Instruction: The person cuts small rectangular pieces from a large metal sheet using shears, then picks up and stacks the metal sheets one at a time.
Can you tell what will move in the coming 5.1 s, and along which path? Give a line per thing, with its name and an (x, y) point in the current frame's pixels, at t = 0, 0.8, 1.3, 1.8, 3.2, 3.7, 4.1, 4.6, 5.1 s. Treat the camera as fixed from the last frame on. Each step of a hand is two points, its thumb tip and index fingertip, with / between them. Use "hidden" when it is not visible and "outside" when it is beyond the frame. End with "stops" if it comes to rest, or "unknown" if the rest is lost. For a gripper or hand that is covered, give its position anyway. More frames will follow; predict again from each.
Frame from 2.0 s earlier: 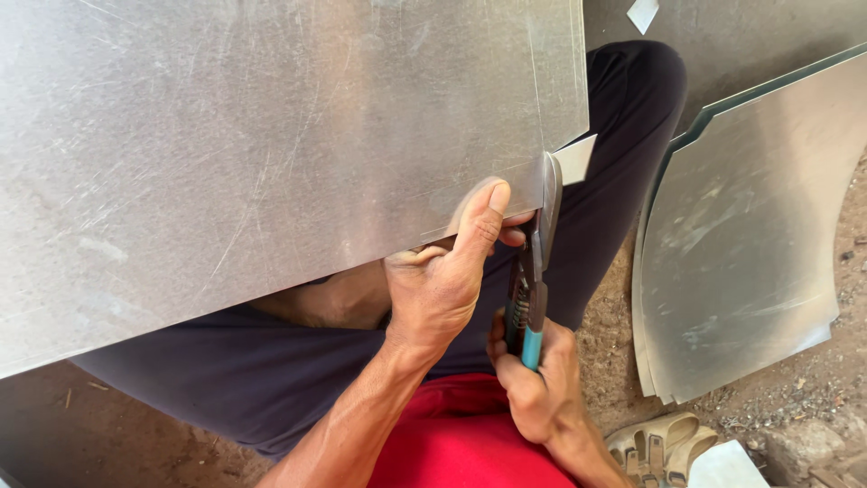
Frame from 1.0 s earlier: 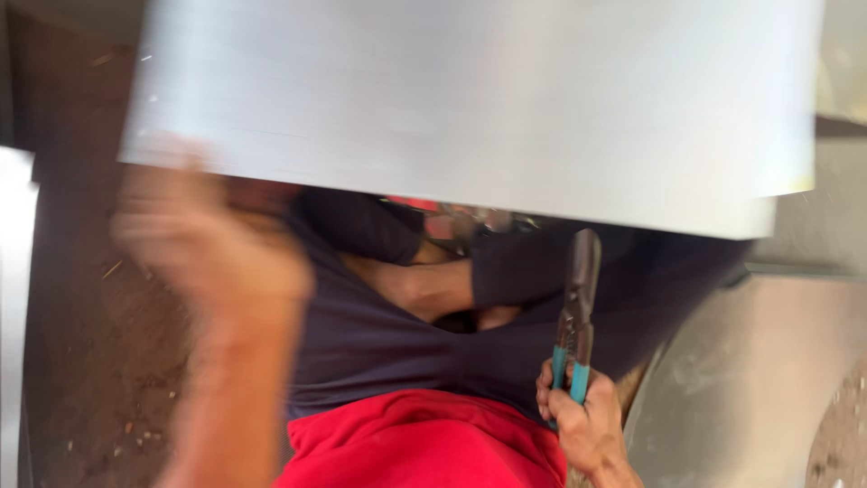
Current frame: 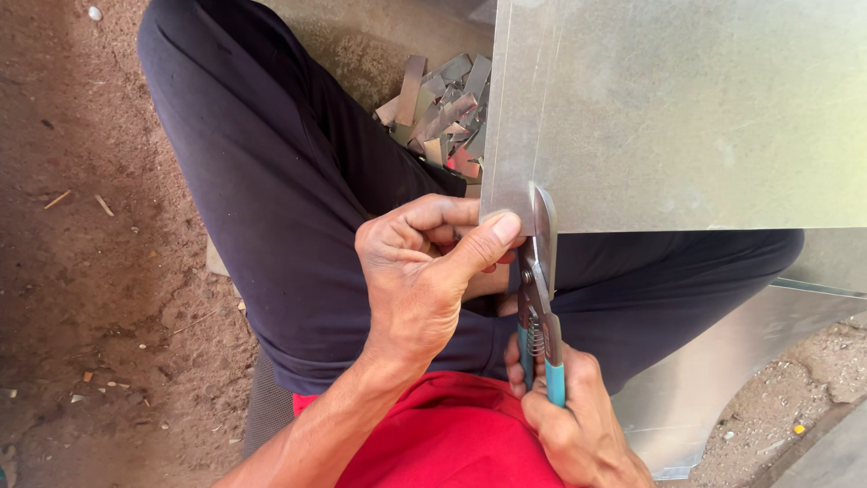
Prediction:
tin snips with teal handles: (539, 296) (658, 348) (660, 304) (663, 293) (594, 352) stops
large metal sheet: (677, 115) (739, 113) (723, 131) (712, 140) (836, 192) (737, 364) (742, 370) outside outside
left hand: (504, 222)/(498, 219) (673, 221)/(654, 250) (703, 238)/(694, 227) (715, 235)/(704, 223) (584, 210)/(568, 214) (742, 342)/(723, 343) (706, 339)/(672, 338) (467, 241)/(473, 231) outside
right hand: (532, 395)/(513, 366) (622, 426)/(598, 362) (604, 373)/(593, 312) (610, 356)/(596, 337) (729, 405)/(735, 401) (636, 486)/(635, 483) (607, 460)/(615, 468) (664, 268)/(663, 251) (166, 332)/(159, 308)

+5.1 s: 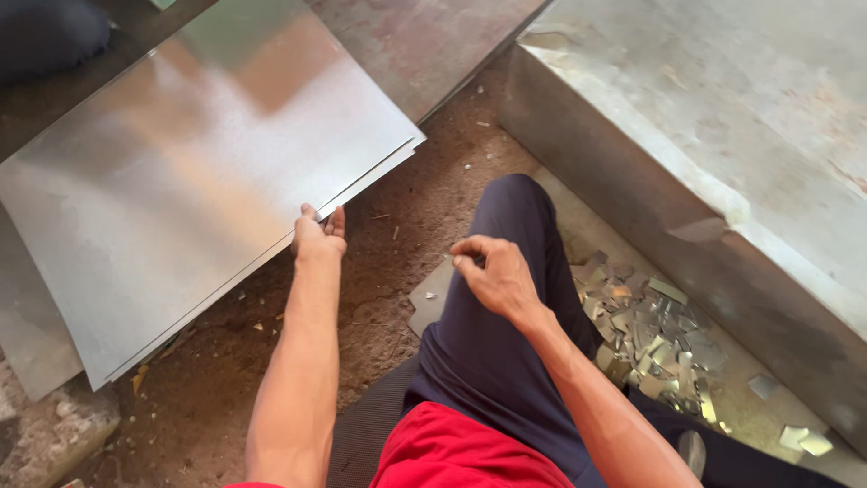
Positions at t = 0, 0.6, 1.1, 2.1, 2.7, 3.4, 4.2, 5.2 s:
large metal sheet: hidden hidden hidden (490, 129) (490, 129) (490, 129) (399, 165) outside
bunch of metal sheets: (203, 190) (207, 162) (202, 165) outside outside (821, 164) stops
left hand: (303, 203)/(315, 206) (320, 236)/(328, 243) (195, 271)/(229, 285) (578, 268)/(576, 268) (731, 234)/(717, 250) (524, 186)/(521, 178) (286, 305)/(290, 306) (839, 250)/(802, 243)
right hand: (458, 260)/(456, 252) (388, 200)/(397, 203) (366, 174)/(376, 198) outside outside outside (527, 259)/(513, 252) outside

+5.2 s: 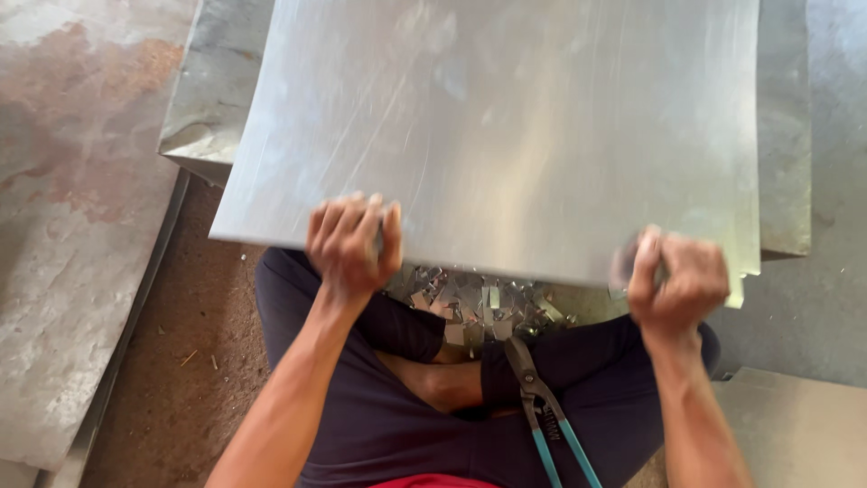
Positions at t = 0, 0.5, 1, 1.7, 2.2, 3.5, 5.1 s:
tin snips with teal handles: (542, 407) (542, 407) (551, 443) (516, 422) (468, 392) (574, 445) (575, 425)
large metal sheet: (501, 122) (509, 141) (499, 178) (274, 254) (195, 224) (403, 209) (367, 235)
left hand: (399, 197)/(387, 203) (418, 171)/(404, 177) (425, 226)/(400, 196) (380, 331)/(393, 328) (378, 321)/(387, 318) (513, 327)/(524, 334) (286, 264)/(303, 262)
right hand: (654, 230)/(654, 239) (683, 221)/(678, 236) (542, 486)/(592, 473) outside/(496, 463) (449, 483)/(440, 419) outside/(524, 461) (560, 476)/(561, 471)

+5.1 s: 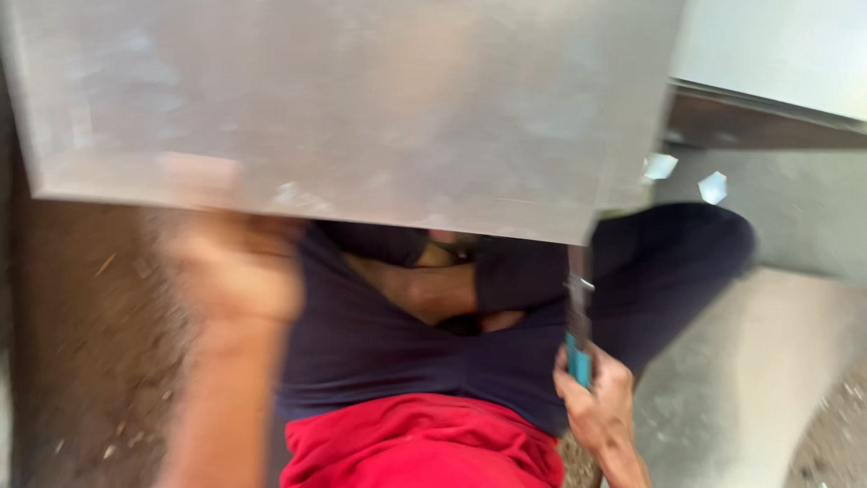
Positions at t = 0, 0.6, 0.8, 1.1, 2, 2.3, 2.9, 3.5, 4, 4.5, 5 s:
tin snips with teal handles: (578, 312) (460, 285) (460, 272) (464, 273) (590, 342) (594, 311) (602, 295) (603, 310) (551, 294) (440, 267) (445, 256)
large metal sheet: (345, 108) (508, 94) (492, 101) (485, 112) (425, 85) (461, 123) (477, 133) (428, 97) (501, 63) (466, 63) (450, 71)
left hand: (205, 154)/(234, 147) (374, 209)/(386, 203) (379, 211)/(388, 203) (381, 212)/(391, 205) (549, 213)/(554, 221) (608, 229)/(612, 226) (613, 226)/(614, 219) (518, 206)/(507, 174) (424, 140)/(436, 151) (343, 196)/(352, 187) (346, 196)/(355, 188)
right hand: (565, 364)/(564, 358) (460, 382)/(434, 327) (457, 373)/(439, 317) (464, 365)/(450, 334) (549, 415)/(533, 354) (545, 378)/(538, 321) (560, 357)/(553, 348) (592, 367)/(587, 358) (535, 374)/(522, 362) (435, 370)/(421, 316) (446, 352)/(433, 336)

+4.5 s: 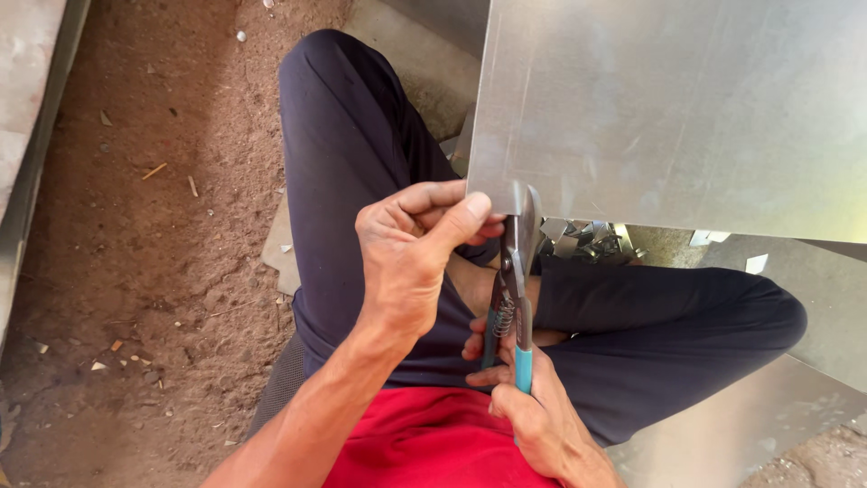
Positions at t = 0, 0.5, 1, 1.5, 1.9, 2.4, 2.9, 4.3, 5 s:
tin snips with teal handles: (516, 287) (524, 278) (550, 301) (625, 341) (635, 336) (640, 343) (601, 338) (544, 280) (622, 355)
large metal sheet: (677, 111) (660, 119) (723, 125) (531, 120) (531, 138) (535, 119) (556, 86) (718, 147) (577, 115)
left hand: (475, 202)/(479, 192) (479, 203)/(483, 194) (558, 105)/(527, 169) (674, 261)/(670, 259) (675, 267)/(671, 260) (685, 242)/(664, 237) (357, 8)/(422, 19) (585, 105)/(543, 151) (703, 268)/(698, 265)
right hand: (502, 394)/(478, 330) (512, 377)/(496, 356) (553, 380)/(548, 372) (584, 411)/(571, 351) (595, 402)/(583, 356) (635, 389)/(642, 376) (587, 389)/(582, 384) (526, 356)/(521, 354) (583, 414)/(573, 358)

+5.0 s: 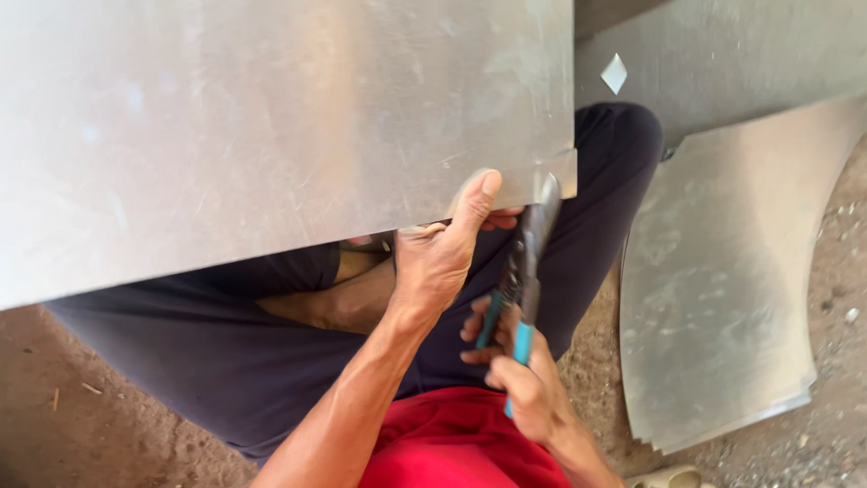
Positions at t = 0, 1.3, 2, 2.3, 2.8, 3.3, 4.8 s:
tin snips with teal handles: (522, 285) (503, 326) (503, 326) (503, 326) (503, 326) (499, 295) (364, 263)
large metal sheet: (284, 125) (208, 102) (625, 142) (686, 233) (739, 233) stops
large metal sheet: hidden hidden hidden hidden hidden outside (230, 52)
left hand: (484, 184)/(491, 176) (449, 216)/(440, 203) (575, 227)/(553, 232) (684, 240)/(671, 229) (364, 7)/(388, 27) (3, 147)/outside (218, 244)/(230, 229)
right hand: (501, 370)/(480, 315) (546, 231)/(551, 204) (687, 396)/(685, 398) (652, 426)/(649, 422) (611, 330)/(613, 321) (522, 334)/(543, 313) (401, 342)/(385, 326)

